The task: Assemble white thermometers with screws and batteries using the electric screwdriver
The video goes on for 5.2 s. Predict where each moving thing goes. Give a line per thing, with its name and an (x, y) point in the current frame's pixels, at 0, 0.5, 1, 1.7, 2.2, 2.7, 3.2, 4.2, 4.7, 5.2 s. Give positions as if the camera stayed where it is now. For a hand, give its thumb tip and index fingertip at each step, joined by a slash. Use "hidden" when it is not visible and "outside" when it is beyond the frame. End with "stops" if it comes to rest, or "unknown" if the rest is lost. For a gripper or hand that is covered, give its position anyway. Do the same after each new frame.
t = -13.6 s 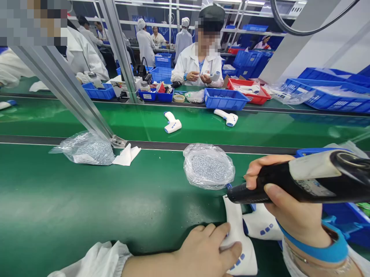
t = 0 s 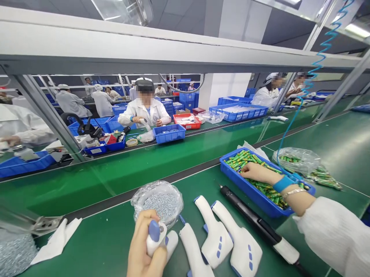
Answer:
white and blue thermometer: (160, 242) (154, 254) outside outside outside outside (168, 267) hidden hidden hidden
pair of green batteries: hidden (240, 170) (169, 267) outside (158, 262) hidden hidden hidden hidden hidden
left hand: (160, 236)/(164, 236) (145, 218)/(155, 216) (161, 227)/outside (161, 226)/outside (135, 226)/(164, 224) (145, 236)/(167, 235) (147, 216)/(159, 199) unknown
right hand: (235, 172)/(241, 174) (236, 171)/(237, 171) (179, 268)/(172, 260) (165, 273)/outside (175, 226)/(161, 207) (160, 252)/(148, 224) (164, 252)/(160, 221) (216, 158)/(214, 158) (225, 165)/(223, 162) (221, 166)/(214, 167)

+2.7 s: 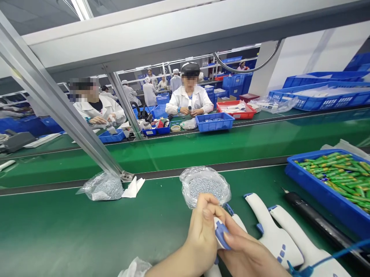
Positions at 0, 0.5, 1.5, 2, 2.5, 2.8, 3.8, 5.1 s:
white and blue thermometer: (217, 248) (221, 241) hidden hidden hidden hidden hidden hidden
white and blue thermometer: (239, 225) (239, 225) hidden hidden hidden (261, 251) (236, 246) (239, 231)
pair of green batteries: hidden hidden hidden hidden (287, 163) (261, 229) (235, 227) hidden
left hand: (205, 207)/(220, 214) (201, 191)/(208, 181) unknown
right hand: (223, 226)/(204, 198) (218, 227)/(210, 201) (283, 154)/(279, 154) (295, 166)/(291, 161) (300, 164)/(284, 164) (284, 229)/(264, 235) (276, 256)/(239, 209) (236, 244)/(227, 213)

